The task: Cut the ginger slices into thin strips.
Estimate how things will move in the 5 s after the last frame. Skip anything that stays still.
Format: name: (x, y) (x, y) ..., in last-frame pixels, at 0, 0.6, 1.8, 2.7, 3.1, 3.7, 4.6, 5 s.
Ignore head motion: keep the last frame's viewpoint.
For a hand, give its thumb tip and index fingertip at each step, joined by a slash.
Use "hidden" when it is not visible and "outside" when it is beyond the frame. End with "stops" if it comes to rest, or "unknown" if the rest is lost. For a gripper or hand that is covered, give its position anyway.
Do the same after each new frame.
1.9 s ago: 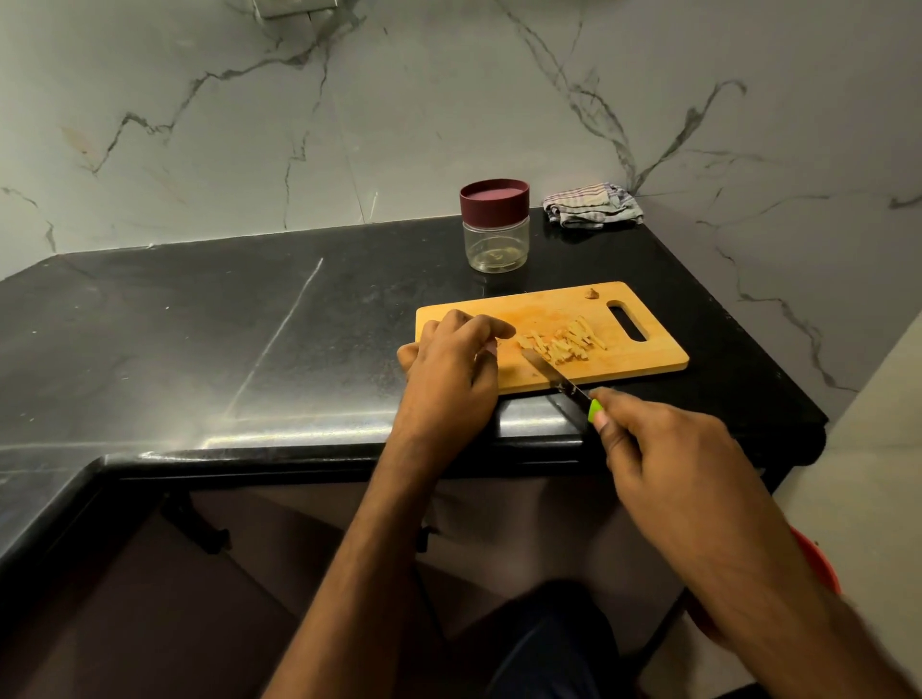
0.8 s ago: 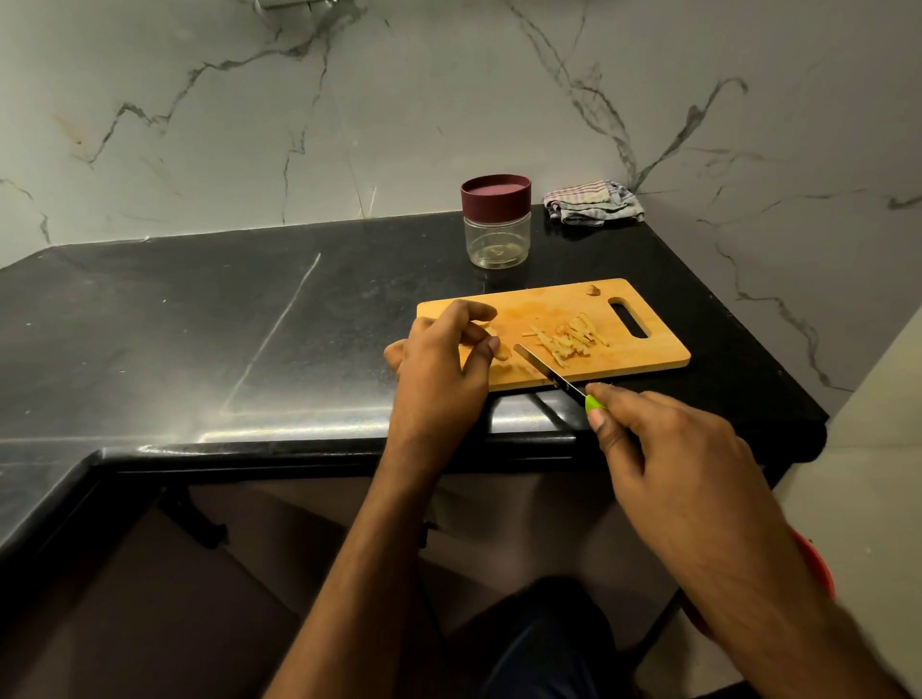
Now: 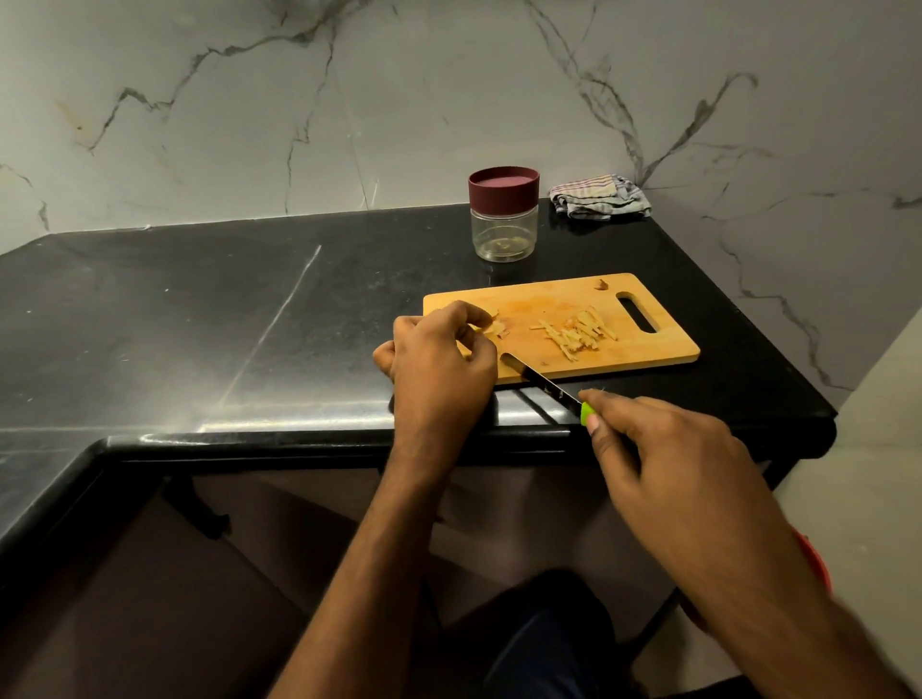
small knife with green handle: (571, 402) (587, 377) (552, 397) (559, 401) (558, 388) (544, 389) (564, 401) (551, 401)
left hand: (482, 328)/(489, 312) (478, 328)/(492, 335) (509, 346)/(505, 349) (510, 351)/(536, 333) (507, 349)/(505, 347) (508, 348)/(502, 351) (508, 349)/(523, 307) (503, 348)/(499, 349)
right hand: (588, 413)/(572, 379) (599, 392)/(594, 352) (553, 417)/(547, 381) (564, 418)/(553, 366) (565, 410)/(557, 375) (547, 398)/(540, 382) (569, 421)/(560, 366) (557, 418)/(547, 385)

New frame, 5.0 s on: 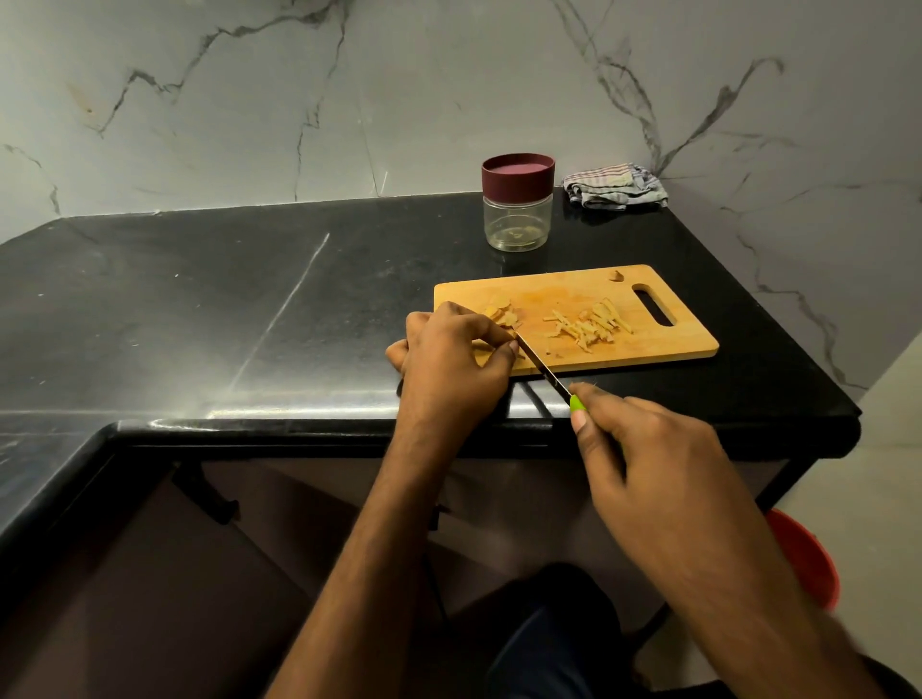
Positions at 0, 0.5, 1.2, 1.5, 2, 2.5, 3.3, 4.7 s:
small knife with green handle: (566, 393) (556, 387) (575, 398) (578, 386) (564, 394) (558, 389) (582, 390) (612, 383)
left hand: (516, 339)/(512, 340) (521, 339)/(513, 346) (518, 342)/(548, 318) (518, 338)/(512, 330) (515, 338)/(508, 338) (516, 338)/(508, 339) (511, 340)/(533, 303) (538, 335)/(530, 318)
right hand: (573, 411)/(561, 378) (556, 396)/(546, 381) (576, 409)/(571, 351) (581, 408)/(570, 365) (566, 411)/(555, 386) (559, 398)/(549, 380) (586, 409)/(578, 361) (622, 389)/(608, 361)

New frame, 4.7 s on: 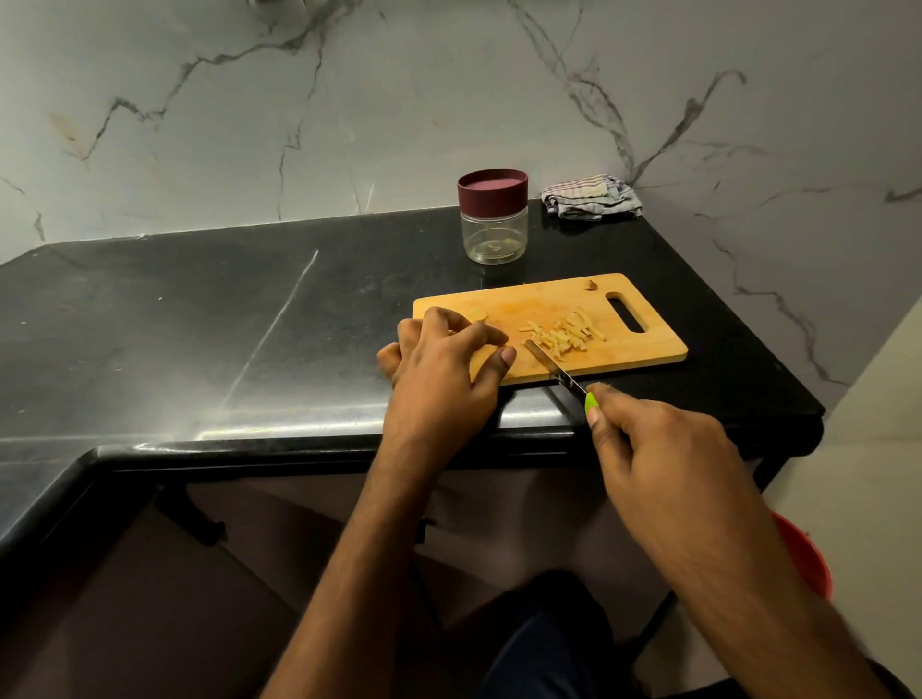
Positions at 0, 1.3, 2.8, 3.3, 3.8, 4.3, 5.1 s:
small knife with green handle: (581, 392) (540, 355) (546, 362) (562, 393) (564, 396) (549, 391) (566, 401)
thin ginger slice: (484, 332) (484, 332) (488, 340) (507, 362) stops
left hand: (512, 346)/(505, 330) (490, 333)/(462, 317) (493, 336)/(485, 335) (505, 345)/(489, 345) (515, 351)/(501, 353) stops
right hand: (588, 398)/(577, 371) (549, 375)/(548, 346) (558, 382)/(557, 346) (574, 409)/(568, 384) (574, 410)/(565, 379) (551, 400)/(542, 364) (577, 407)/(562, 379)

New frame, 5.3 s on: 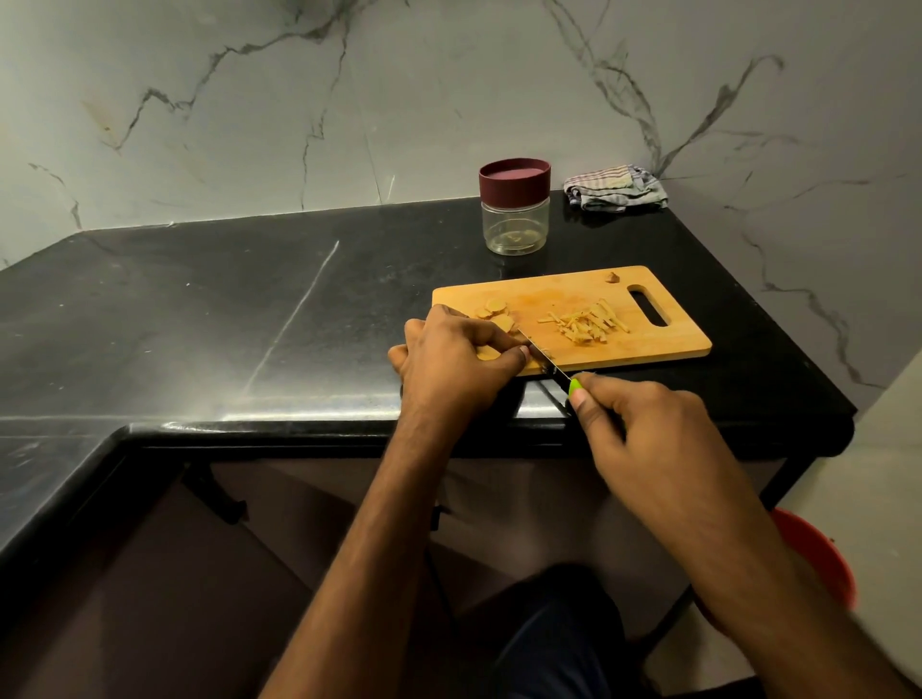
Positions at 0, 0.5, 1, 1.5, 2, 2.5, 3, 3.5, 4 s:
small knife with green handle: (568, 380) (592, 381) (588, 383) (581, 386) (589, 364) (576, 371) (574, 377) (587, 389) (581, 389)
round ginger slice: (503, 323) (503, 323) (503, 323) (503, 323) (503, 323) (503, 323) (503, 323) (515, 344) (519, 349)
left hand: (532, 343)/(519, 347) (526, 342)/(517, 342) (518, 341)/(511, 340) (498, 332)/(494, 316) (486, 325)/(458, 298) (477, 324)/(445, 291) (478, 324)/(481, 301) (532, 343)/(514, 328) (515, 329)/(507, 318)
right hand: (574, 382)/(560, 369) (597, 393)/(590, 366) (597, 398)/(586, 382) (592, 400)/(583, 370) (594, 388)/(593, 342) (583, 387)/(583, 340) (580, 396)/(577, 346) (596, 397)/(589, 360) (588, 397)/(582, 362)

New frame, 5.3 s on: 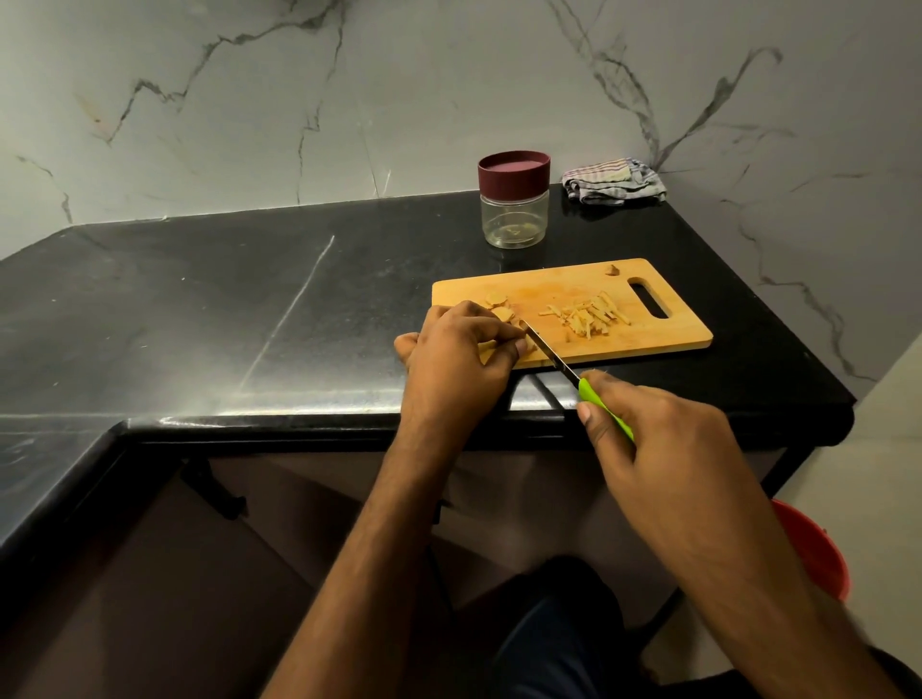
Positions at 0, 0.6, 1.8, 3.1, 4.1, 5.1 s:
small knife with green handle: (579, 380) (569, 382) (588, 380) (559, 377) (574, 379) (577, 386)
left hand: (523, 335)/(523, 326) (522, 334)/(526, 326) (522, 336)/(529, 313) (522, 339)/(525, 338) (521, 339)/(524, 340) (522, 341)/(552, 317)
right hand: (577, 401)/(576, 360) (571, 393)/(563, 367) (597, 392)/(588, 338) (561, 403)/(554, 358) (574, 404)/(568, 364) (581, 403)/(571, 344)

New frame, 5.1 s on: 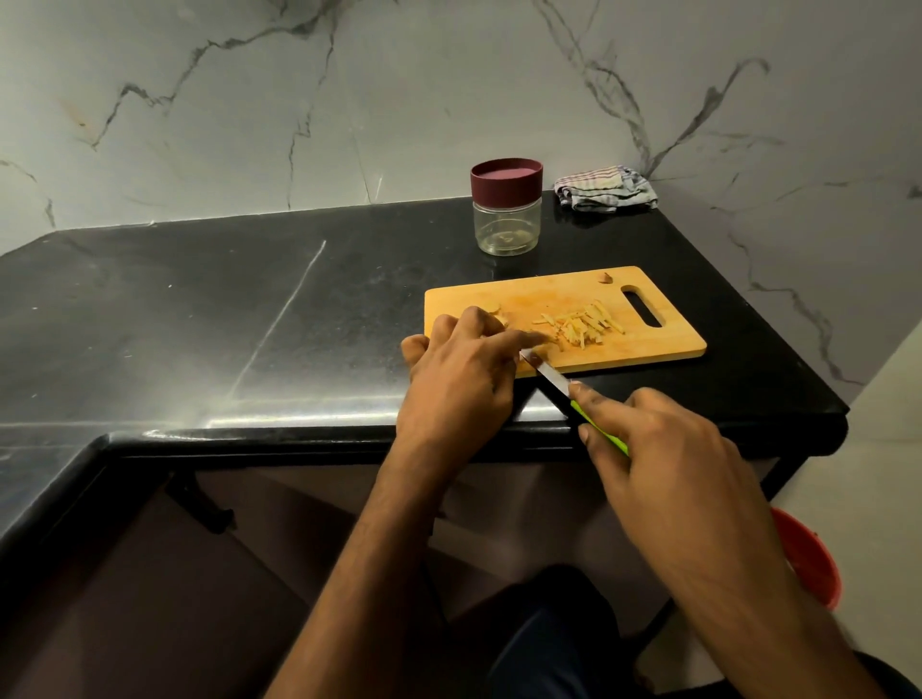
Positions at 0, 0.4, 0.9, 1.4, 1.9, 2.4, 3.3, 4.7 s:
left hand: (516, 351)/(546, 326) (512, 350)/(517, 344) (512, 350)/(514, 349) (516, 346)/(492, 321) (511, 348)/(533, 341) (509, 347)/(506, 329) (507, 346)/(535, 346) (507, 347)/(539, 328)
right hand: (576, 415)/(565, 355) (573, 414)/(565, 378) (554, 409)/(549, 367) (571, 419)/(556, 370) (586, 410)/(575, 345) (567, 409)/(560, 366) (576, 418)/(562, 357) (577, 407)/(563, 346)

